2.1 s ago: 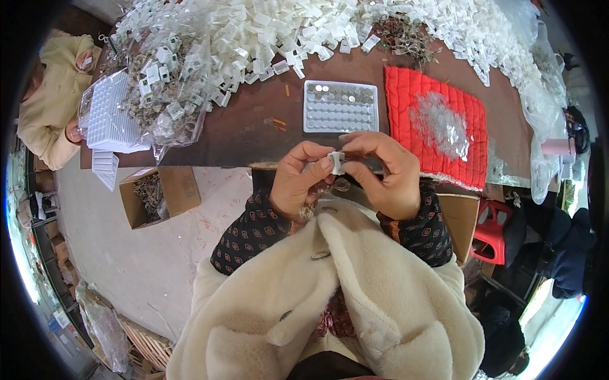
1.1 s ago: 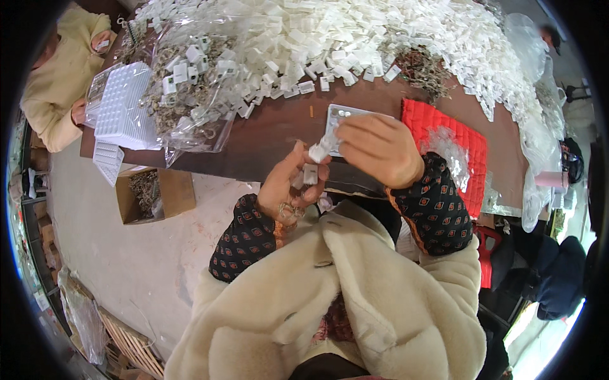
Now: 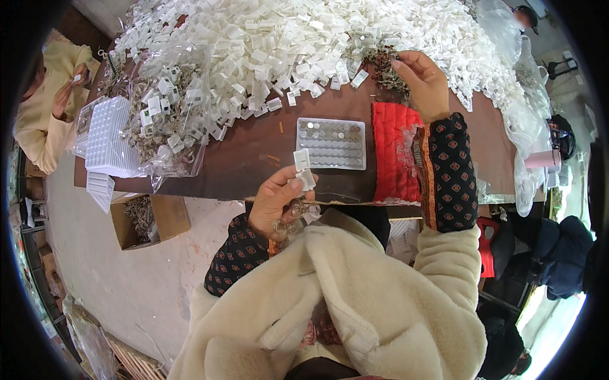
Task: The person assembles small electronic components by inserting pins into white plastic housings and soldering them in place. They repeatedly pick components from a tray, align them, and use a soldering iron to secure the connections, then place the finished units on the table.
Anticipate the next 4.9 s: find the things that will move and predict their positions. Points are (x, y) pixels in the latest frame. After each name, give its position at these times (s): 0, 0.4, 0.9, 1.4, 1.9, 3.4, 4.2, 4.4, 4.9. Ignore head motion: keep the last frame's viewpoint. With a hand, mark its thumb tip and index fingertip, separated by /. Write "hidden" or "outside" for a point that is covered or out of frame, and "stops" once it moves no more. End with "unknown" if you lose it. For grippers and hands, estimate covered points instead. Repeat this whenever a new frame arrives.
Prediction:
white hinged plastic housing: (304, 170) (307, 177) (300, 172) (293, 173) (286, 167) (295, 161) stops
coiled wire light string: (392, 65) (360, 143) (319, 187) (307, 193) (300, 196) (300, 200) (301, 198) (301, 203) (307, 195)
left hand: (296, 177)/(309, 174) (298, 187)/(308, 169) (299, 190)/(298, 170) (298, 193)/(290, 173) (293, 189)/(278, 174) (293, 179)/(290, 169) (287, 174)/(287, 162) (290, 177)/(288, 164) (285, 172)/(283, 161)
right hand: (394, 64)/(393, 59) (363, 150)/(363, 133) (333, 182)/(324, 169) (317, 188)/(313, 176) (309, 195)/(304, 178) (321, 185)/(312, 168) (318, 164)/(311, 156) (311, 175)/(303, 167) (326, 148)/(318, 135)

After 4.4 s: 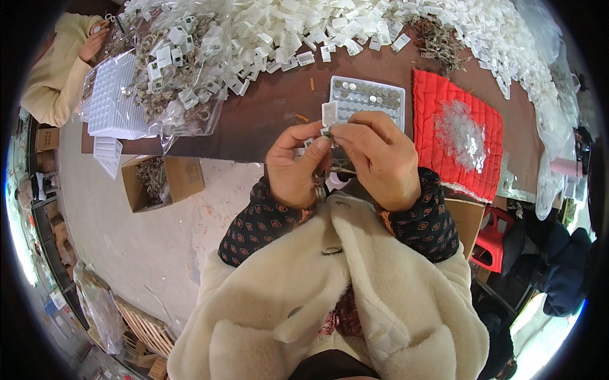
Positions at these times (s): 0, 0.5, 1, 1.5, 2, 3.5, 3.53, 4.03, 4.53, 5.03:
white hinged plastic housing: (329, 121) (324, 119) (321, 116) (322, 121) (334, 145) (361, 159) (364, 160) (361, 161) (355, 162) (328, 151)
coiled wire light string: (330, 171) (338, 163) (335, 164) (332, 176) (347, 188) (374, 192) (376, 193) (364, 195) (357, 188) (341, 185)
left hand: (321, 141)/(319, 126) (314, 134)/(313, 122) (312, 133)/(314, 120) (308, 137)/(313, 126) (315, 145)/(328, 135) (349, 159)/(354, 149) (351, 160)/(356, 149) (352, 161)/(355, 153) (344, 159)/(347, 147) (329, 150)/(331, 141)
right hand: (345, 141)/(338, 130) (363, 112)/(356, 96) (346, 115)/(343, 105) (337, 149)/(331, 133) (342, 157)/(339, 142) (438, 153)/(435, 145) (431, 156)/(427, 147) (373, 181)/(369, 159) (371, 163)/(373, 156) (399, 20)/(404, 13)

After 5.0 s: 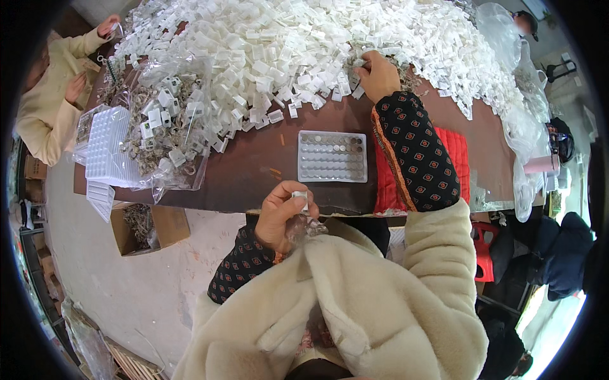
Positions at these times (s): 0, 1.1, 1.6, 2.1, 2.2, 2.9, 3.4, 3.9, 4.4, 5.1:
white hinged plastic housing: (300, 199) hidden (133, 127) hidden hidden hidden hidden hidden hidden hidden
white hinged plastic housing: hidden hidden hidden hidden hidden (307, 163) (303, 190) (296, 189) (286, 186) (295, 179)
coiled wire light string: hidden hidden (344, 190) (379, 172) (376, 172) (362, 193) (349, 210) (345, 213) (326, 217) (313, 210)
left hand: (300, 198)/(302, 190) (308, 197)/(313, 190) (169, 107)/(161, 100) (310, 109)/(304, 91) (312, 101)/(302, 87) (295, 177)/(299, 159) (308, 211)/(298, 199) (302, 209)/(288, 200) (286, 205)/(277, 195) (289, 193)/(286, 184)
right hand: (359, 66)/(364, 58) (339, 207)/(334, 188) (353, 197)/(348, 186) (370, 165)/(369, 159) (367, 169)/(366, 163) (348, 192)/(347, 184) (326, 207)/(322, 198) (321, 210)/(320, 197) (309, 209)/(318, 200) (350, 150)/(346, 142)

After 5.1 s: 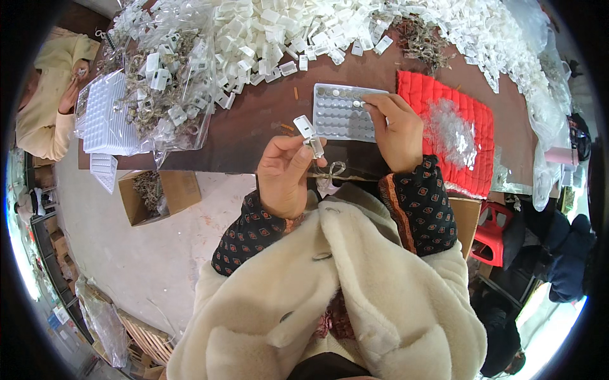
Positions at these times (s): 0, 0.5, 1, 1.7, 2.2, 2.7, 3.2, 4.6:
white hinged plastic housing: (309, 136) (317, 132) (320, 132) (327, 135) (322, 136) (327, 146) (327, 156) (331, 159)
coiled wire light string: (328, 172) (338, 172) (334, 175) (338, 180) (339, 181) (329, 194) stops
left hand: (303, 152)/(299, 141) (306, 147)/(306, 136) (314, 149)/(312, 138) (314, 146)/(320, 138) (311, 152)/(315, 142) (314, 156)/(318, 150) (309, 152)/(319, 147) (312, 157)/(323, 157)
right hand: (371, 108)/(367, 99) (362, 106)/(362, 98) (340, 146)/(334, 138) (377, 111)/(372, 99) (343, 143)/(339, 138) (342, 140)/(332, 130) (336, 169)/(331, 155) (386, 164)/(386, 146)

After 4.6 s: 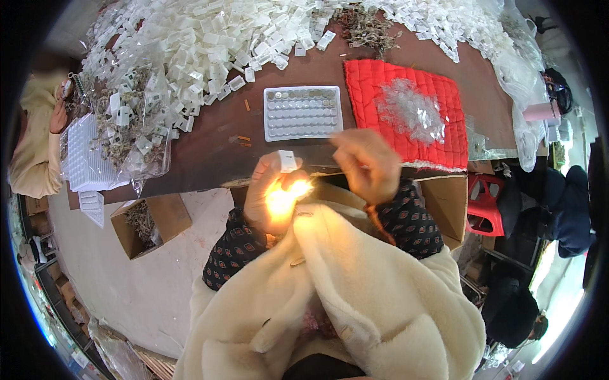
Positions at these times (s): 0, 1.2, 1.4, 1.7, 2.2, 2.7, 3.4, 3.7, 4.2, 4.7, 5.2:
white hinged plastic housing: (287, 161) (299, 162) (307, 165) (300, 162) (297, 163) (303, 163) (306, 164) (307, 165) (302, 166) (302, 168) (305, 175)
coiled wire light string: (288, 193) (295, 194) (301, 197) (296, 195) (294, 195) (298, 195) (301, 196) (302, 197) (293, 202) stops
left hand: (268, 161)/(280, 160) (286, 163)/(292, 158) (292, 163)/(298, 158) (284, 162)/(291, 157) (283, 163)/(287, 158) (288, 162)/(294, 158) (292, 163)/(298, 158) (292, 164)/(297, 157) (289, 167)/(293, 159) (289, 167)/(293, 161) (296, 168)/(296, 163)
right hand: (344, 155)/(339, 137) (392, 121)/(388, 113) (364, 138)/(355, 131) (323, 157)/(314, 152) (361, 135)/(362, 130) (393, 120)/(399, 123) (403, 121)/(404, 112) (377, 134)/(374, 130) (317, 161)/(313, 154) (331, 159)/(307, 151) (323, 171)/(299, 162)

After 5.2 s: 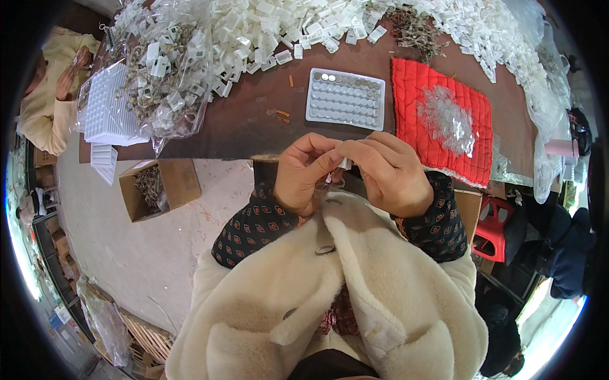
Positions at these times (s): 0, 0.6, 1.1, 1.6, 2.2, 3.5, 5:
white hinged plastic housing: (344, 161) (336, 149) (327, 149) (316, 144) hidden hidden hidden
white hinged plastic housing: (377, 34) (377, 34) (375, 38) (341, 122) (317, 126) (326, 134) (318, 110)
coiled wire light string: hidden hidden hidden hidden hidden (403, 83) (350, 82)
left hand: (335, 152)/(335, 147) (322, 144)/(331, 135) (320, 138)/(331, 137) (330, 142)/(334, 118) (315, 136)/(325, 129) (319, 144)/(330, 131) (325, 130)/(321, 107)
right hand: (361, 160)/(343, 145) (371, 106)/(369, 97) (372, 40)/(382, 35) (364, 116)/(352, 112) (378, 10)/(390, 7) (405, 81)/(410, 70) (349, 106)/(347, 95)

